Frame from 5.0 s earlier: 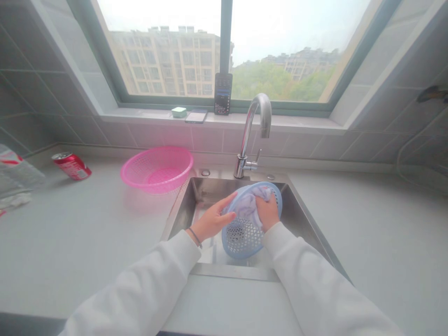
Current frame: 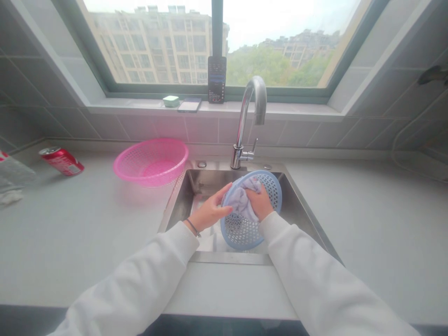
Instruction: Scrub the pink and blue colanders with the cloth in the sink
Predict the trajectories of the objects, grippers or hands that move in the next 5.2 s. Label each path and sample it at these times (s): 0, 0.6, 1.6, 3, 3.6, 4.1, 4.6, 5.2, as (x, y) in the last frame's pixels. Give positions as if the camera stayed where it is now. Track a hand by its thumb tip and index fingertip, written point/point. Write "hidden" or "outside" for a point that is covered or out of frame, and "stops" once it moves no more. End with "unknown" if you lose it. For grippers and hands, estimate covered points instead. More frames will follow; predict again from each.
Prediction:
pale lavender cloth: (242, 199) (238, 207) (246, 197) hidden (240, 212) (240, 210) (239, 207) (233, 218)

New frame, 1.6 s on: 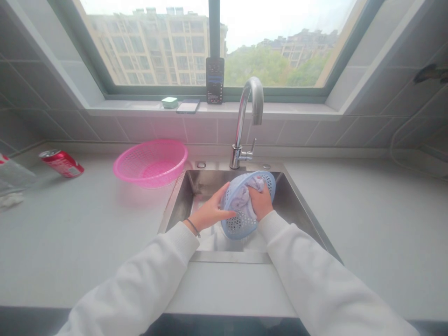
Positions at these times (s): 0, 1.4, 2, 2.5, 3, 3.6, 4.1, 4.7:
pale lavender cloth: (245, 196) hidden (239, 212) (239, 209) (239, 206) (233, 218) (242, 199) (246, 200)

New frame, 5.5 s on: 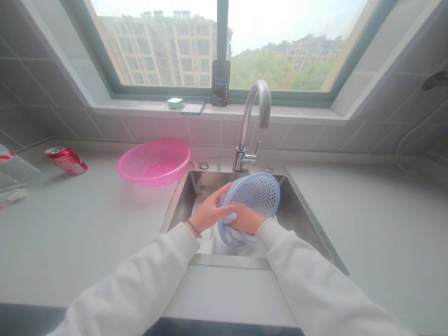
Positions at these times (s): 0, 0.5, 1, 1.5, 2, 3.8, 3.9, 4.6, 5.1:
blue plastic colander: (250, 205) (253, 210) (250, 208) (248, 201) (250, 202) (249, 191) (248, 187) (256, 190) (235, 190)
pale lavender cloth: (234, 231) (244, 204) (238, 218) (231, 226) (233, 216) (250, 212) (247, 216) (274, 198) (290, 187)
left hand: (236, 207)/(232, 184) (238, 206)/(236, 185) (236, 204)/(233, 186) (233, 198)/(230, 182) (233, 197)/(230, 183) (224, 190)/(235, 201) (225, 190)/(236, 198) (219, 183)/(240, 187) (202, 179)/(209, 181)
right hand: (228, 221)/(220, 217) (239, 195)/(238, 189) (233, 202)/(231, 194) (226, 215)/(217, 207) (230, 203)/(226, 193) (245, 193)/(243, 188) (239, 199)/(238, 190) unknown

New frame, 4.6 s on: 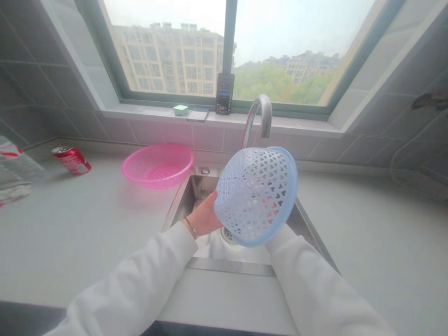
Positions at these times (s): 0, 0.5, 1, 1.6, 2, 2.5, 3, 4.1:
blue plastic colander: (256, 196) (235, 195) (227, 217) (227, 211) (235, 210) (230, 213) (234, 206) (238, 213)
pale lavender cloth: (272, 204) (288, 195) (289, 192) (238, 204) (230, 215) (238, 207) (263, 196) (269, 197)
left hand: (220, 188)/(241, 192) (203, 184)/(210, 186) (219, 197)/(215, 200) (227, 204)/(230, 201) (230, 210)/(236, 206) (229, 206)/(236, 203) (229, 206)/(229, 204) (230, 215)/(233, 209)

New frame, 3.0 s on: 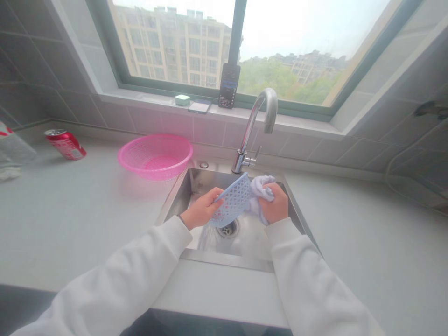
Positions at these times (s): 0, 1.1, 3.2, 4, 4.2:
blue plastic colander: (232, 202) (236, 209) (238, 202) (228, 210) (223, 219)
pale lavender cloth: (261, 193) (267, 195) hidden hidden (269, 197)
left hand: (226, 201)/(226, 199) (227, 209)/(231, 204) (228, 212)/(225, 217) (225, 204)/(217, 205) (224, 207)/(223, 206)
right hand: (259, 196)/(259, 194) (268, 190)/(266, 187) unknown

